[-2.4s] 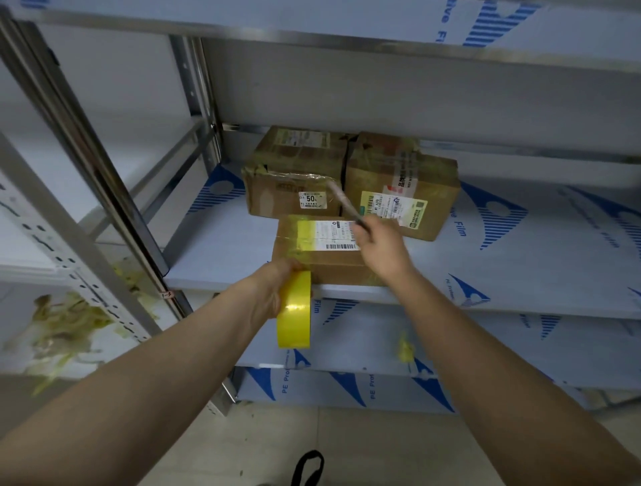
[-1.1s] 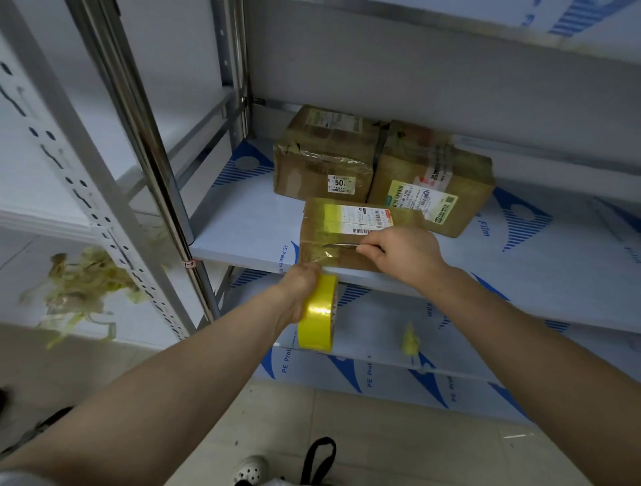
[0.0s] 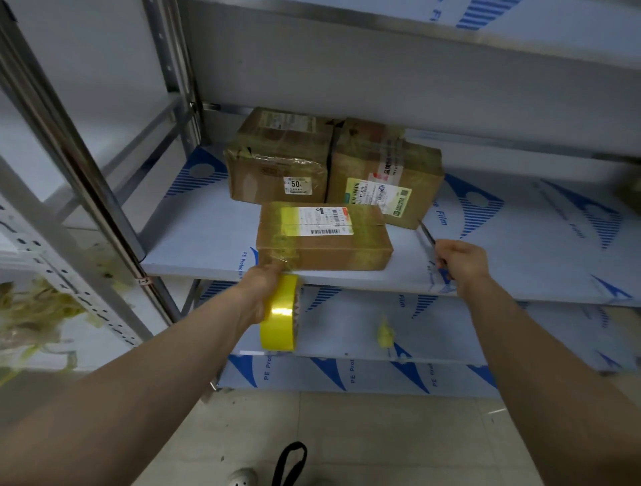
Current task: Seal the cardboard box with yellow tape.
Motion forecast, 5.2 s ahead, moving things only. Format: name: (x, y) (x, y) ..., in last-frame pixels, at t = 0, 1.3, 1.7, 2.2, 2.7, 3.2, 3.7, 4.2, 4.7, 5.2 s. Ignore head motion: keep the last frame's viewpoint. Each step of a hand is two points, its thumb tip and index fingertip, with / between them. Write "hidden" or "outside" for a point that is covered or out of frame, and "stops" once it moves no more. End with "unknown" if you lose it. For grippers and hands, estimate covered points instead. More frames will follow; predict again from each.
yellow tape roll: (280, 313) (265, 332) (261, 331) (262, 332) (281, 324) (314, 319) (331, 314) (350, 309) (385, 302) (447, 250)
slim metal knife: (434, 251) (419, 259) stops
left hand: (285, 264)/(290, 273) (265, 283)/(272, 284) (261, 280)/(267, 280) (266, 283)/(269, 284) (289, 295)/(292, 283) (322, 292)/(317, 277) (331, 268)/(337, 275) (352, 272)/(359, 276) (402, 258)/(400, 268) (455, 205)/(458, 199)
right hand: (439, 251)/(431, 252) (271, 256)/(268, 217) (277, 257)/(267, 218) (279, 263)/(266, 217) (310, 275)/(308, 267) (330, 273)/(328, 274) (346, 278)/(346, 271) (367, 273)/(362, 271) (408, 264)/(407, 264) (452, 268)/(452, 249)

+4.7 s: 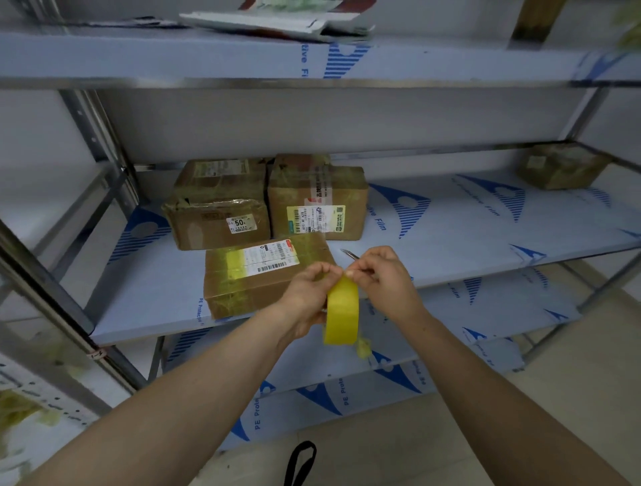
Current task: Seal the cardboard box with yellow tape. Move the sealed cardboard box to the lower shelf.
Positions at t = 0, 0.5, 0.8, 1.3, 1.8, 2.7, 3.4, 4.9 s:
yellow tape roll: (342, 311) (384, 251) (401, 237) (398, 243) stops
small flat cardboard box with white label: (268, 273) (268, 273) (268, 273) (268, 273) (276, 258) (514, 259) outside (634, 186)
left hand: (342, 266)/(343, 276) (376, 211)/(379, 206) (331, 210)/(322, 205) (230, 241)/(222, 229) (207, 248)/(219, 264) (465, 217)/(432, 204) (620, 215)/(599, 206) (591, 199)/(605, 189)
right hand: (349, 271)/(349, 271) (387, 265)/(385, 249) (401, 256)/(393, 231) (374, 239)/(371, 228) (323, 238)/(328, 245) (595, 275)/(580, 283) outside outside

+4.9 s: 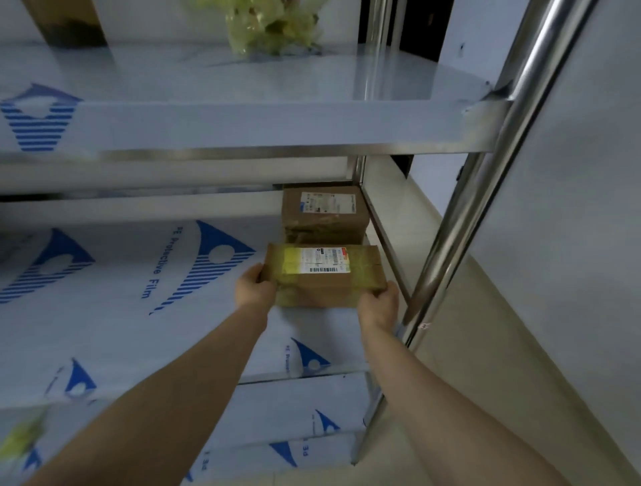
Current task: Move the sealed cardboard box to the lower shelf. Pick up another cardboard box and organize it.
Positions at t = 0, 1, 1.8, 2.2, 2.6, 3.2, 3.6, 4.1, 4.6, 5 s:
small flat cardboard box with white label: (324, 274) (336, 263) stops
left hand: (267, 287)/(275, 275) (223, 308)/(209, 275) outside outside outside outside outside outside outside outside
right hand: (367, 288)/(370, 283) (254, 303)/(259, 285) outside outside outside outside outside outside outside outside

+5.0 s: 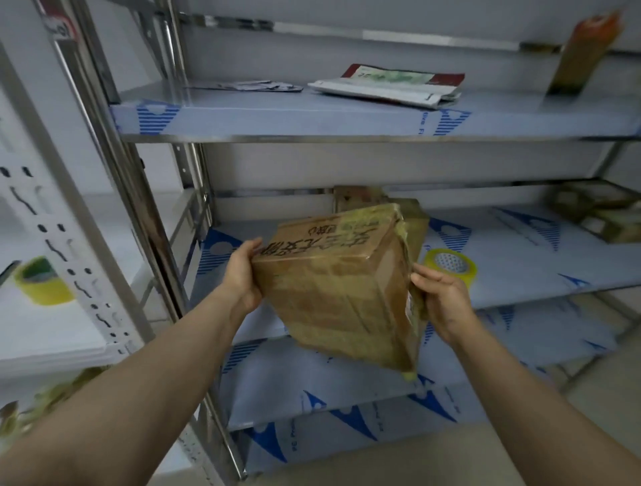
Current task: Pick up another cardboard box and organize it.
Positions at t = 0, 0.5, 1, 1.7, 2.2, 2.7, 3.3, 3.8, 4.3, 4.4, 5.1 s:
large cardboard box with black Chinese print: (339, 286) (376, 325) (416, 280) (491, 306) (472, 321) (441, 315) (409, 331) (382, 313) (308, 294) (300, 289) (299, 274)
left hand: (265, 240)/(278, 248) (299, 247)/(318, 268) (353, 268)/(362, 273) (425, 269)/(430, 245) (443, 279)/(395, 250) (393, 250)/(395, 283) (364, 272)/(357, 294) (316, 264)/(307, 272) (245, 262)/(238, 278) (235, 257)/(232, 273) (292, 250)/(287, 229)
right hand: (409, 279)/(406, 263) (462, 342)/(447, 332) (489, 324)/(468, 317) (547, 353)/(512, 341) (597, 370)/(509, 352) (543, 351)/(506, 331) (506, 309)/(500, 295) (477, 275)/(459, 281) (376, 256)/(367, 260) (369, 252)/(357, 258) (361, 255)/(354, 253)

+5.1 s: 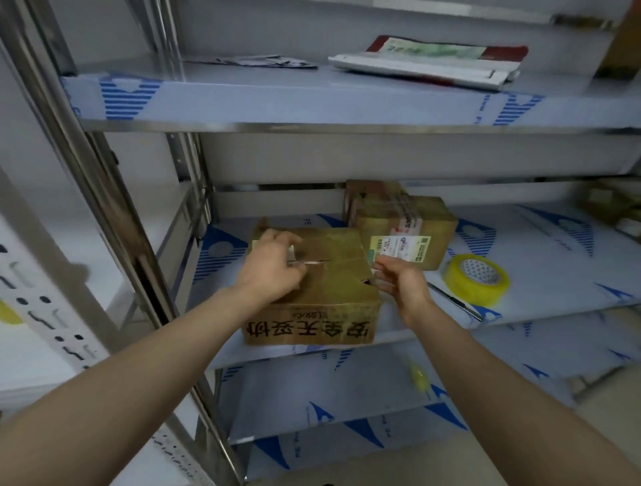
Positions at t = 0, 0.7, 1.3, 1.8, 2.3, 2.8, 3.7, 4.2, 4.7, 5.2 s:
left hand: (304, 260)/(298, 235) (377, 312)/(360, 256) (374, 313)/(368, 259) (370, 310)/(369, 271) (371, 312)/(360, 276) (263, 246)/(238, 235) (263, 237)/(260, 245) stops
right hand: (382, 265)/(373, 261) (383, 294)/(369, 274) (384, 287)/(368, 277) (369, 285)/(361, 289) (367, 283)/(359, 265) (309, 241)/(306, 226) (270, 222)/(257, 218) (274, 234)/(261, 230) (274, 236)/(263, 227) (271, 237)/(256, 223)

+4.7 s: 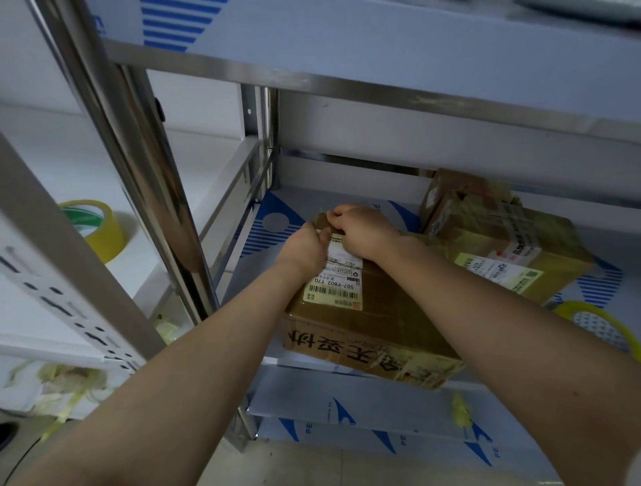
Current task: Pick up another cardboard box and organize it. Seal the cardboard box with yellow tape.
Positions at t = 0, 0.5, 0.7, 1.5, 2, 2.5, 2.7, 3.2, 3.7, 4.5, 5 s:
yellow tape roll: (597, 329) (597, 329) (597, 329) (597, 329) (597, 329) (597, 329) (597, 329) (597, 329) (591, 339) (591, 321) (539, 317)
left hand: (327, 225)/(320, 234) (327, 226)/(317, 235) (327, 226)/(318, 234) (324, 227)/(320, 234) (325, 226)/(320, 235) (322, 227)/(318, 237) (321, 228)/(317, 237) (326, 247)/(316, 219) (438, 382)/(436, 269) (434, 364)/(437, 272) (473, 320)/(451, 258)
right hand: (339, 227)/(329, 212) (336, 228)/(322, 206) (339, 232)/(321, 204) (337, 226)/(320, 207) (331, 225)/(326, 219) (339, 234)/(330, 227) (343, 241)/(330, 228) (449, 260)/(414, 243) (597, 372)/(600, 334) (618, 357)/(614, 321) (557, 357)/(559, 334)

